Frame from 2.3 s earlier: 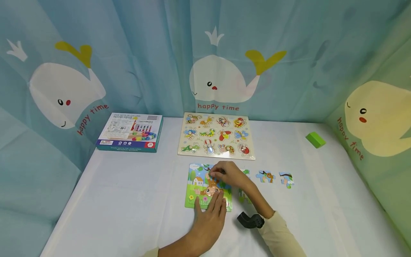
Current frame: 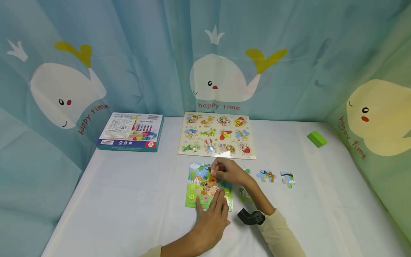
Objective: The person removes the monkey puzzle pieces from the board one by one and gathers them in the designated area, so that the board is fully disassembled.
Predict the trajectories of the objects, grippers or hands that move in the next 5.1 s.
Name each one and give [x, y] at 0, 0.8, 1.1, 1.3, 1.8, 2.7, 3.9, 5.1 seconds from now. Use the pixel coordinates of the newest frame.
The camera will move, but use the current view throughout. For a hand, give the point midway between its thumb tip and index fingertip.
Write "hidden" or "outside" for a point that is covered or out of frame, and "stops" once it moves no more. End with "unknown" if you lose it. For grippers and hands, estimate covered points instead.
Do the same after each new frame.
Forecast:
monkey face and body puzzle piece: [211, 184] [211, 181] [212, 177] [213, 175] [219, 172] [269, 193] [270, 198] [272, 197]
right hand: [220, 173] [222, 169] [223, 166] [224, 163] [230, 161] [282, 187] [281, 193] [229, 183]

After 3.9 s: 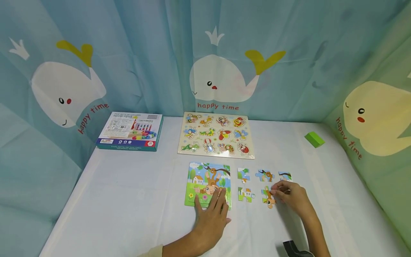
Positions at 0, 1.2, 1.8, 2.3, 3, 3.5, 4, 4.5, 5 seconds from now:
monkey ear and bush puzzle piece: [223, 186] [223, 186] [223, 186] [223, 186] [222, 186] [220, 184] [220, 176] [220, 175] [230, 171]
right hand: [279, 192] [228, 182] [229, 184] [228, 184] [229, 185] [231, 184] [234, 176] [234, 171] [242, 168]

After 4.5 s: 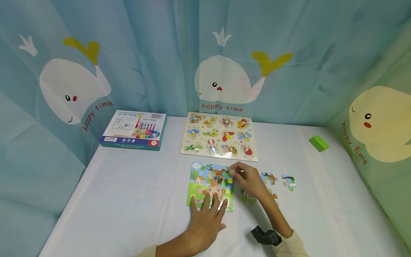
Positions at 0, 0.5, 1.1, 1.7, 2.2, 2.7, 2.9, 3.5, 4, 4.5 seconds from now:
monkey ear and bush puzzle piece: [223, 176] [233, 173] [269, 179] [294, 200] [293, 203] stops
right hand: [238, 173] [245, 170] [282, 176] [308, 197] [308, 200] [308, 200] [308, 200] [290, 180] [231, 174] [209, 181]

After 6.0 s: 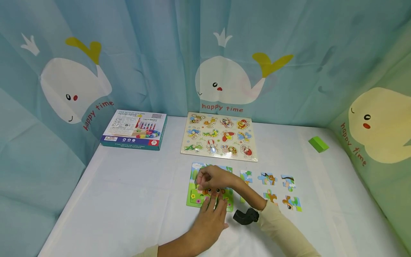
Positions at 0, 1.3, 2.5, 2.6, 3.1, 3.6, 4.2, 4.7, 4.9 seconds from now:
green corner puzzle piece with yellow flower: [195, 196] [219, 178] [248, 218] [248, 218] [248, 219] [248, 219] [247, 219] [246, 223] [246, 223]
left hand: [236, 214] [236, 215] [236, 214] [236, 214] [236, 213] [236, 213] [236, 213] [233, 199] [222, 185]
right hand: [206, 187] [225, 169] [257, 215] [258, 216] [260, 216] [259, 216] [258, 218] [254, 200] [239, 195]

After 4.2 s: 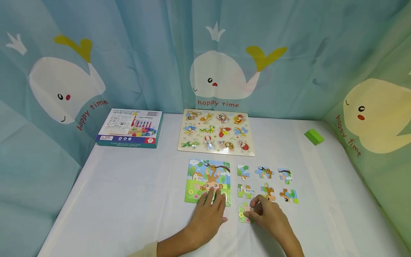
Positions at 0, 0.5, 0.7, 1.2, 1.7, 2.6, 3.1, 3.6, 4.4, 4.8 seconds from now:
green edge puzzle piece with pink flower: hidden hidden [207, 196] [207, 196] [207, 196] [207, 196] [207, 194] [207, 192] [210, 187] [211, 187]
left hand: [234, 208] [231, 195] [219, 180] [201, 180] stops
right hand: [256, 212] [252, 195] [237, 190] [218, 194] [218, 195] [217, 195] [218, 194] [219, 194] [225, 186] [224, 187]

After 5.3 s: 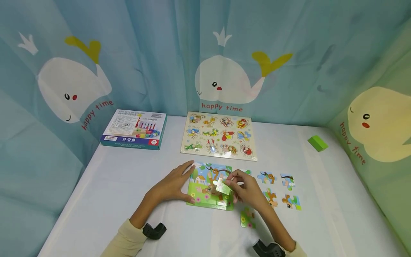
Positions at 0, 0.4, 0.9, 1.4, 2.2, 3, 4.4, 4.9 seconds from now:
green edge puzzle piece with pink flower: [222, 186] [235, 188] [270, 209] [273, 226] [274, 226] [274, 226] [271, 228] [271, 228]
right hand: [234, 183] [248, 185] [283, 205] [288, 222] [290, 226] [292, 226] [236, 188] [231, 196]

